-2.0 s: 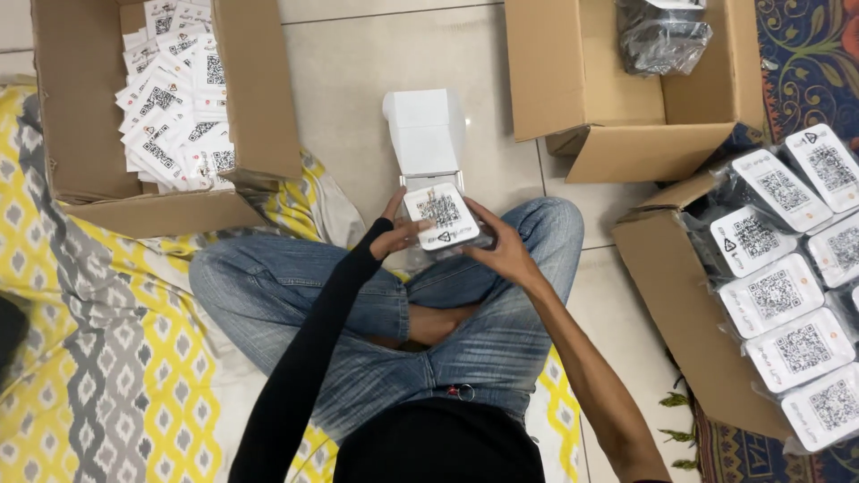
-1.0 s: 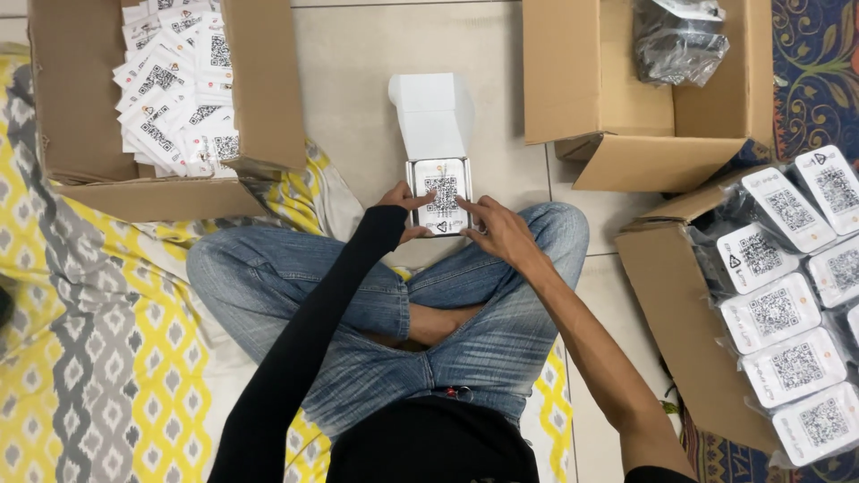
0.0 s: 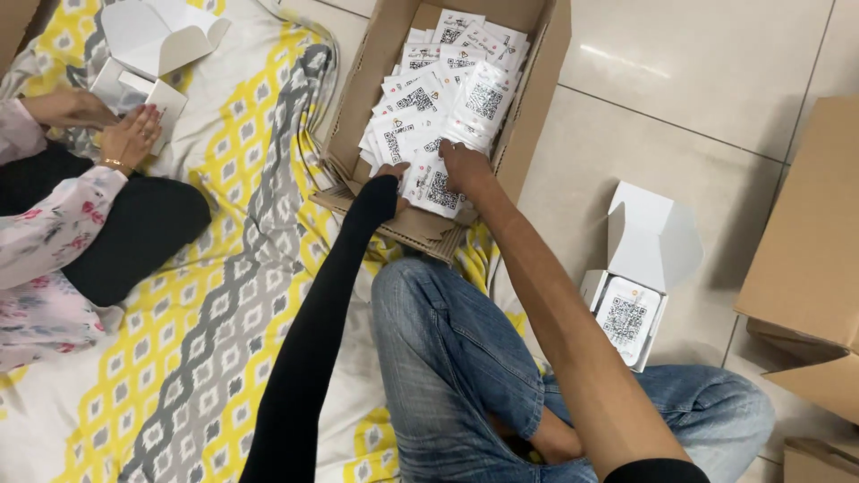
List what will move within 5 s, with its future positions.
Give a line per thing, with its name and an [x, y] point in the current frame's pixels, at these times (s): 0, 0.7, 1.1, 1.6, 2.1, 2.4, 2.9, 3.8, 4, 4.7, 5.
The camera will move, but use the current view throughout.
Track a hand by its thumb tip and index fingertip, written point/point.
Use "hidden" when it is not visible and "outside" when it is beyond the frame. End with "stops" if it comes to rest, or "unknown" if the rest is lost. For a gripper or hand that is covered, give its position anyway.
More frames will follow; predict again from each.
white product box: [625, 311] [625, 311] [625, 311] [639, 291] [659, 324] [660, 356] [626, 335] outside hidden hidden hidden
white product box: [140, 94] [140, 94] [140, 94] [140, 94] [140, 94] [140, 94] [140, 94] [140, 94] [140, 94] [140, 94] [251, 310]
white QR code card: [438, 188] [499, 195] [578, 277] [569, 295] [569, 295] hidden hidden hidden hidden hidden hidden
left hand: [406, 204]/[407, 163] [490, 242]/[487, 219] [576, 285]/[563, 283] [601, 234]/[583, 200] [599, 293]/[601, 241] [581, 344]/[604, 281] [537, 324]/[585, 296] [587, 225]/[605, 162] [469, 252]/[473, 216] [314, 345]/[299, 320] [250, 349]/[257, 325]
right hand: [451, 185]/[445, 151] [531, 245]/[550, 213] [614, 305]/[662, 269] [643, 248]/[679, 225] [639, 305]/[663, 271] [615, 354]/[664, 300] [605, 351]/[627, 300] [612, 227]/[621, 185] [495, 246]/[487, 223] [308, 324]/[300, 293] [301, 319]/[295, 268]

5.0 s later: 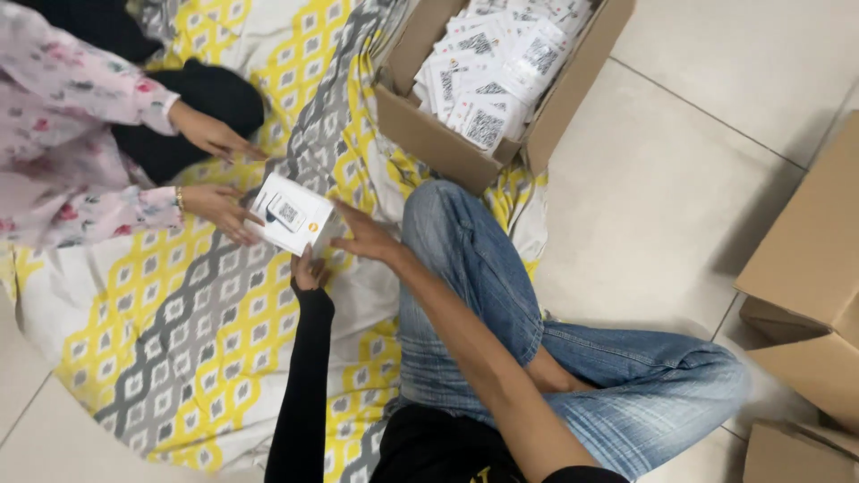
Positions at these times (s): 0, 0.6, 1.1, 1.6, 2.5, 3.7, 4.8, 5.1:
white product box: [293, 215] [404, 206] [638, 266] [631, 275] [653, 265] [626, 253] [612, 257] [616, 255]
left hand: [276, 259]/[285, 242] [344, 194]/[368, 173] [607, 207]/[608, 218] [586, 283]/[573, 260] [631, 258]/[628, 246] [575, 283]/[601, 249] [590, 261]/[609, 251] [594, 265]/[611, 252]
right hand: [328, 244]/[333, 197] [503, 314]/[503, 289] [666, 296]/[648, 288] [618, 304]/[627, 301] [599, 301]/[611, 275] [594, 310]/[601, 294] [574, 303]/[580, 275] [571, 302]/[573, 279]

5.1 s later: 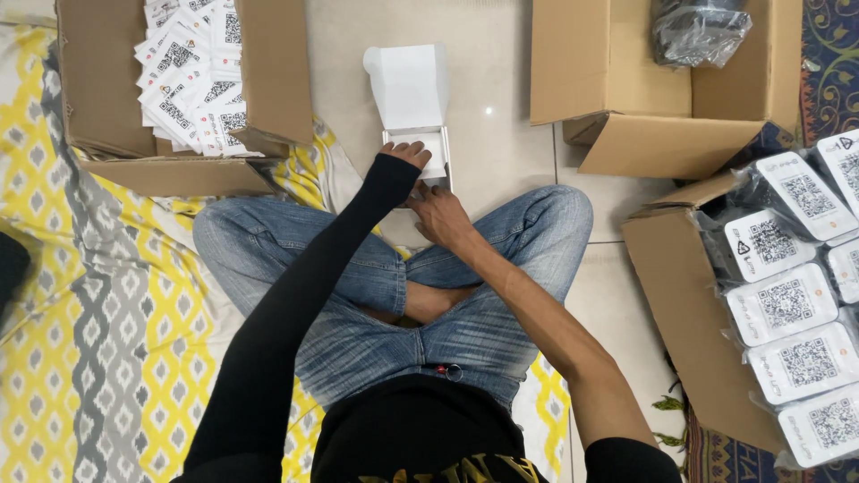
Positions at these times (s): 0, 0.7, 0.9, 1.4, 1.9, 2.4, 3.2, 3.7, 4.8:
white product box: [417, 161] [427, 163] [427, 157] [433, 177] stops
plastic-wrapped QR soundbox: [699, 38] [699, 38] [699, 38] [699, 38] [675, 71] [577, 174] [432, 230] [428, 184] [448, 183]
left hand: [415, 179]/[421, 158] [421, 183]/[427, 155] [421, 178]/[424, 133] [520, 148]/[531, 115] [658, 71]/[650, 31] [567, 163]/[575, 92] [411, 230]/[415, 239] [418, 229]/[413, 173] [253, 173]/[242, 128]
right hand: [420, 224]/[407, 203] [442, 183]/[443, 143] [442, 169]/[434, 111] [565, 88]/[580, 60] [689, 68]/[704, 63] [624, 121]/[611, 107] [456, 219]/[460, 204] [443, 219]/[440, 178] [240, 123]/[229, 123]

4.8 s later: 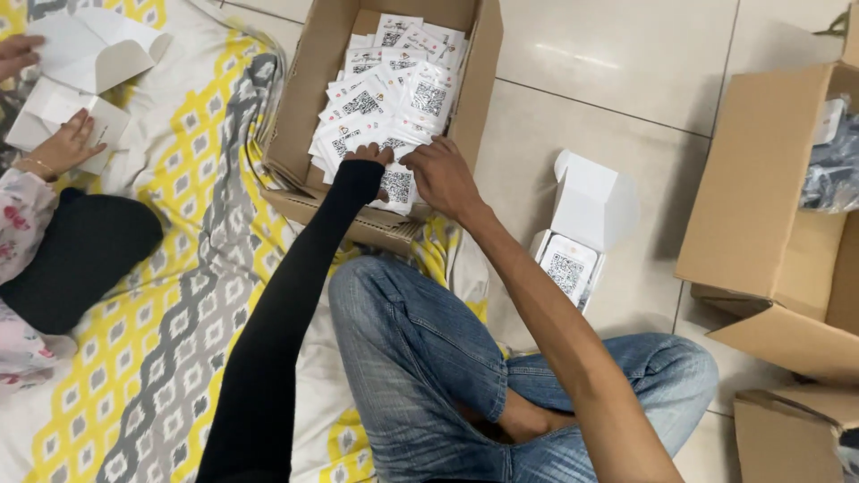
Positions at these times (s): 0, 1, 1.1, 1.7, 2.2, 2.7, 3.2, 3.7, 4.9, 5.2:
white product box: [568, 262] [568, 262] [568, 262] [568, 262] [570, 254] [582, 275] [573, 287] [559, 263] [595, 159] [595, 159]
white QR code card: [395, 186] [412, 168] [393, 121] [610, 282] [607, 292] [607, 292] hidden hidden hidden hidden
left hand: [382, 202]/[389, 160] [382, 156]/[375, 148] [372, 141]/[367, 141] [551, 264]/[534, 260] [548, 237]/[560, 194] [555, 266]/[578, 226] [527, 284]/[554, 261] [513, 281]/[526, 250] [549, 262]/[572, 204] [601, 271]/[640, 219]
right hand: [415, 169]/[404, 166] [492, 256]/[483, 241] [484, 237]/[475, 220] [585, 284]/[605, 264] [582, 261]/[617, 233] [594, 292]/[621, 249] [580, 313]/[601, 271] [587, 305]/[597, 276] [564, 281]/[592, 225] [606, 292]/[635, 245]

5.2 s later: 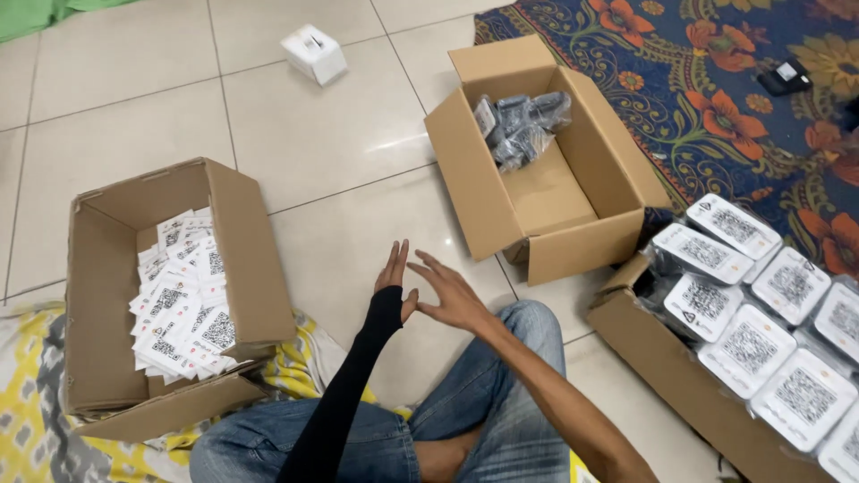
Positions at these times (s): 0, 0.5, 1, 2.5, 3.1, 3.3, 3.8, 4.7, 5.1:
white product box: outside outside outside [217, 424] [384, 326] [391, 329] [377, 336] [381, 326] [385, 325]
open brown carton of wrapped devices: [544, 161] [543, 170] [548, 177] [532, 181] stops
left hand: [413, 293]/[404, 242] [485, 309]/[486, 260] [437, 318]/[436, 272] [130, 469]/[101, 417] [387, 284]/[387, 284] [388, 297]/[381, 269] [377, 370]/[381, 356] [386, 341]/[370, 287] [386, 344]/[372, 291]
right hand: [418, 306]/[410, 262] [508, 256]/[519, 248] [525, 266]/[536, 232] [279, 425]/[291, 338] [412, 338]/[412, 339] [417, 351]/[423, 348] [410, 389]/[393, 357] [407, 333]/[382, 304] [407, 332]/[386, 309]

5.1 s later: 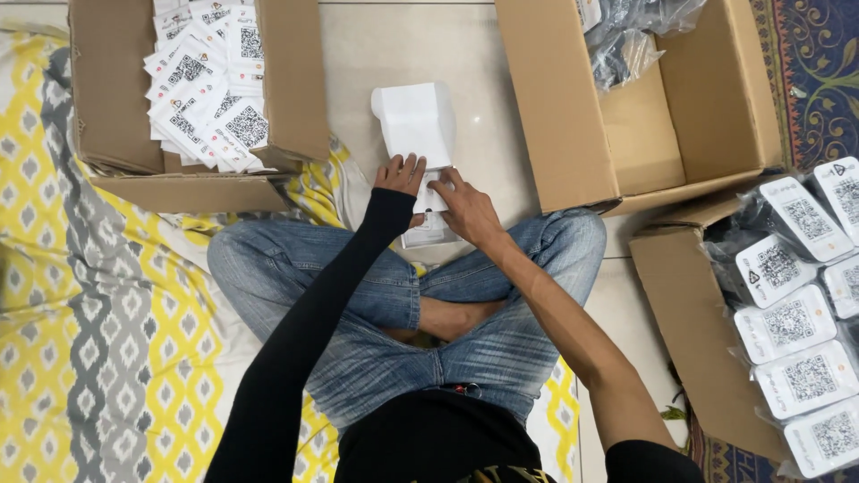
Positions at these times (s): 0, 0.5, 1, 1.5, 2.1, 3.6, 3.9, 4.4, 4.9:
white product box: [425, 201] [421, 202] [423, 191] [425, 183] [428, 181] [458, 198] stops
plastic-wrapped QR soundbox: [623, 59] [623, 59] [623, 59] [623, 59] [623, 59] [623, 59] [611, 71] [661, 90] [526, 251]
left hand: [418, 220]/[421, 160] [424, 228]/[426, 217] [415, 226]/[419, 185] [415, 205]/[431, 174] [423, 200]/[430, 177] [460, 220]/[459, 179] [590, 115]/[601, 82] [646, 129]/[646, 47] [529, 292]/[543, 256]
right hand: [444, 215]/[431, 185] [445, 221]/[434, 185] [453, 225]/[452, 212] [436, 245]/[433, 234] [438, 237]/[424, 216] [487, 165]/[493, 136] [615, 82]/[636, 37] [660, 120]/[661, 108] [560, 230]/[523, 200]

